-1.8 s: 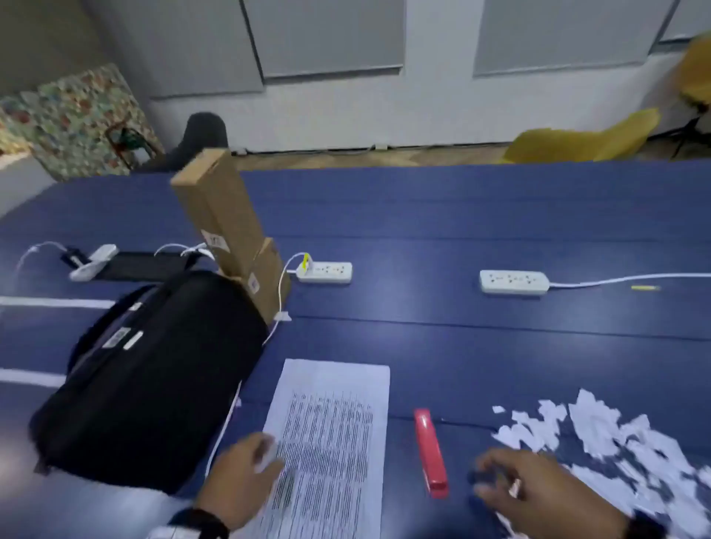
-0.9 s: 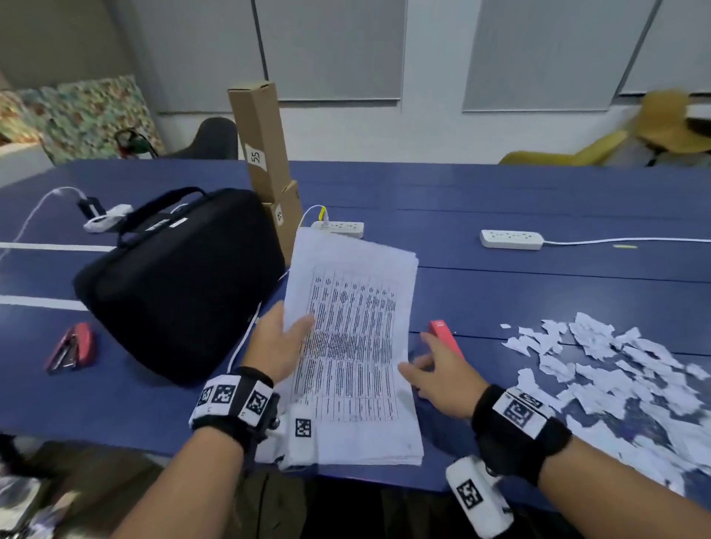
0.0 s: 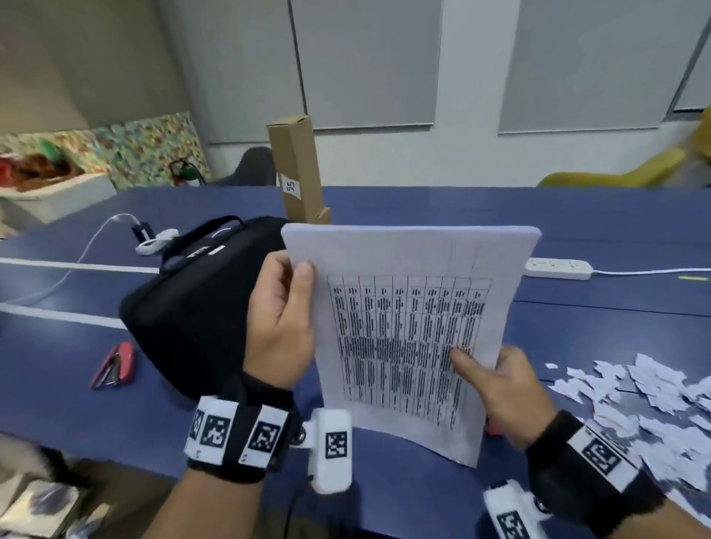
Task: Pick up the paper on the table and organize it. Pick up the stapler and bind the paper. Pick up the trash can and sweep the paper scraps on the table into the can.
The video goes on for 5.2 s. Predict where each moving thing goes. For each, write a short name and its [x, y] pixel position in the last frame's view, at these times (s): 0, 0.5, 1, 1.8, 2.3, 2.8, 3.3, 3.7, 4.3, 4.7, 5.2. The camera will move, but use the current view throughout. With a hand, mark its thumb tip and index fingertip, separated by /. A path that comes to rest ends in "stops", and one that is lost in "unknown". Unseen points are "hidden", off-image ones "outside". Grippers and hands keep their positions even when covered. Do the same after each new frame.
stack of printed paper: [404, 333] [396, 338] [397, 343] [504, 423] [514, 424] [519, 425] [472, 447] [379, 416] [396, 413] stops
red stapler: [492, 428] [487, 398] [605, 271] [589, 271] [591, 283] [599, 284] [633, 268] [491, 382] [489, 393] stops
left hand: [305, 261]/[317, 267] [297, 254]/[307, 266] [327, 265]/[336, 280] [457, 337]/[469, 354] [480, 337]/[488, 354] [488, 344]/[492, 363] [424, 312]/[427, 332] [334, 317]/[333, 338] [343, 321]/[329, 333] [479, 355]/[466, 330] [671, 512]/[639, 462]
right hand: [451, 349]/[440, 344] [468, 381]/[493, 366] [575, 261]/[589, 260] [555, 248]/[602, 232] [548, 260]/[554, 266] [557, 256]/[563, 273] [626, 233]/[606, 241] [486, 361]/[492, 379] [459, 350]/[480, 371] outside outside

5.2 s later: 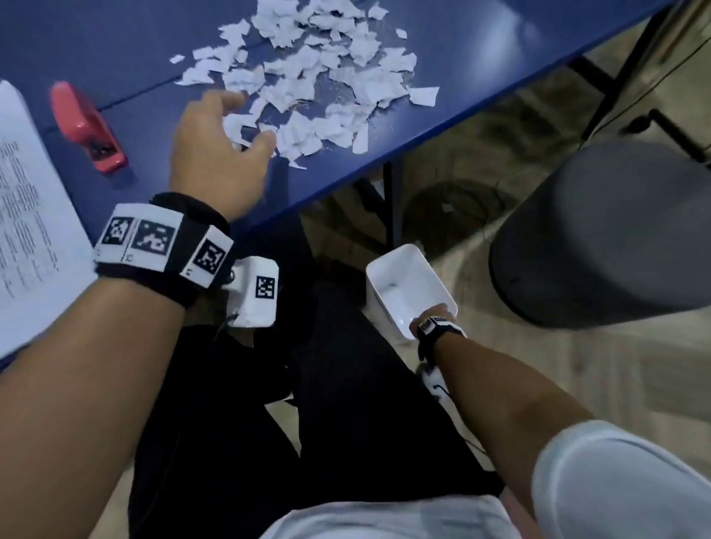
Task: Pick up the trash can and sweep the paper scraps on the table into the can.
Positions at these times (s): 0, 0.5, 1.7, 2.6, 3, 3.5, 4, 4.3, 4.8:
white plastic trash can: [408, 291] [410, 285] [420, 234] [424, 225] [446, 227] [403, 222] [409, 225] [414, 228] [410, 220]
pile of white paper scraps: [309, 72] [309, 72] [309, 72] [304, 63] [291, 41] [304, 44] [296, 29] [298, 23] [313, 20]
left hand: [268, 127]/[244, 102] [272, 140]/[255, 116] [400, 157]/[399, 106] [415, 129]/[397, 67] [458, 182]/[462, 164] [307, 116]/[266, 79] [385, 187]/[379, 138] [407, 162]/[432, 139] [373, 153]/[359, 107]
right hand: [416, 329]/[436, 319] [398, 337]/[397, 337] [474, 237]/[457, 249] [481, 221]/[466, 235] [492, 210]/[479, 222] [464, 219]/[452, 227] [455, 220]/[445, 232] [463, 218]/[450, 230] [472, 212]/[461, 221]

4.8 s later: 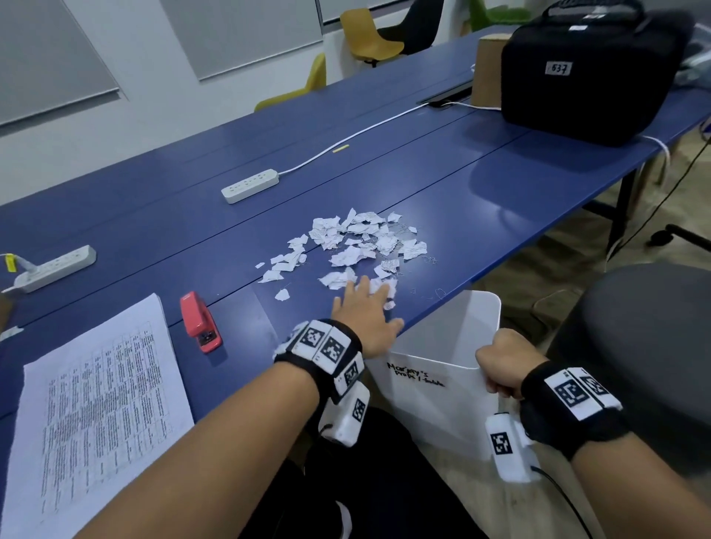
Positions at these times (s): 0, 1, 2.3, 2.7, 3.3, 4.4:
white plastic trash can: [439, 372] [466, 369] [460, 366] [455, 366] [467, 379] [470, 376]
pile of white paper scraps: [350, 247] [356, 241] [353, 239] [357, 238] [366, 241] [366, 241]
left hand: [400, 319]/[386, 284] [456, 342]/[441, 291] [435, 272]/[432, 254] [329, 277]/[306, 261] [475, 359]/[478, 321] [472, 376]/[464, 317]
right hand: [493, 362]/[486, 369] [509, 359]/[500, 370] [521, 356]/[511, 369] [517, 357]/[511, 372] [510, 357]/[504, 373] [510, 361]/[503, 373]

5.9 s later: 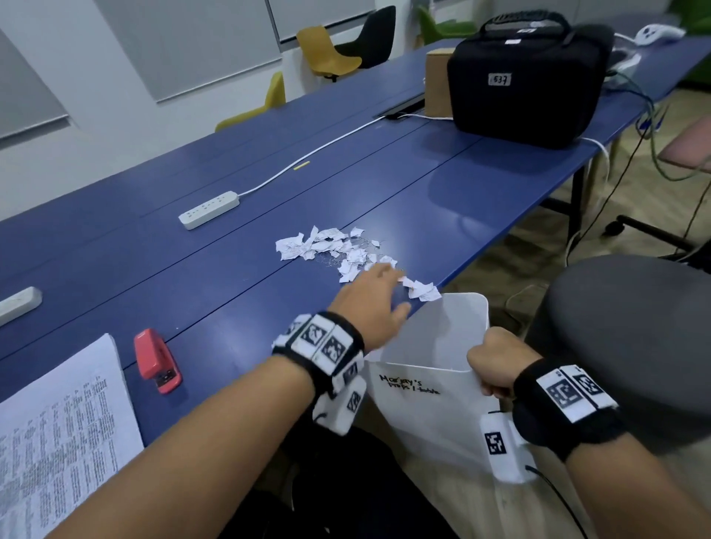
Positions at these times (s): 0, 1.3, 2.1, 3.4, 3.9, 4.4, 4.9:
white plastic trash can: [431, 378] [437, 367] [461, 369] [435, 369] [439, 368] [443, 360] [455, 366]
pile of white paper scraps: [347, 256] [327, 244] [324, 243] [364, 262] [351, 240] [365, 245] [371, 241]
left hand: [407, 301]/[404, 271] [404, 315]/[396, 280] [465, 312]/[448, 268] [395, 332]/[400, 303] [404, 280]/[407, 262] [374, 284]/[376, 266] [446, 327]/[460, 312]
right hand: [487, 363]/[483, 379] [495, 353]/[492, 366] [505, 352]/[498, 360] [481, 357]/[477, 351] [486, 354]/[483, 345] [493, 347]/[488, 339] [491, 347]/[489, 344]

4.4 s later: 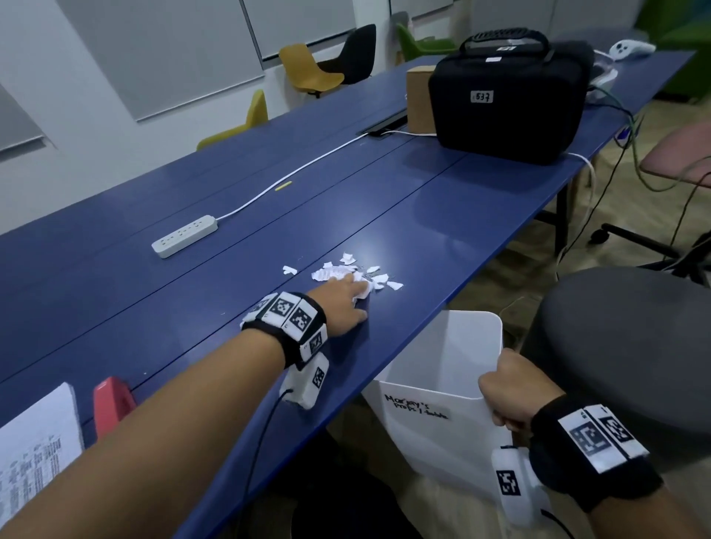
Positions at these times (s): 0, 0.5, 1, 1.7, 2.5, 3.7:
white plastic trash can: [439, 398] [452, 405] [439, 400] [438, 396] [444, 397] [469, 395]
pile of white paper scraps: [350, 276] [356, 272] [356, 272] [382, 277] [295, 270] hidden
left hand: [361, 315]/[364, 294] [441, 368]/[455, 348] [402, 350]/[386, 304] [377, 284]/[364, 263] [374, 285]/[369, 256] [486, 365]/[482, 330]
right hand: [493, 384]/[486, 373] [490, 385]/[488, 379] [493, 384]/[486, 376] [488, 381]/[490, 370] [498, 381]/[495, 370] [509, 379]/[500, 364]

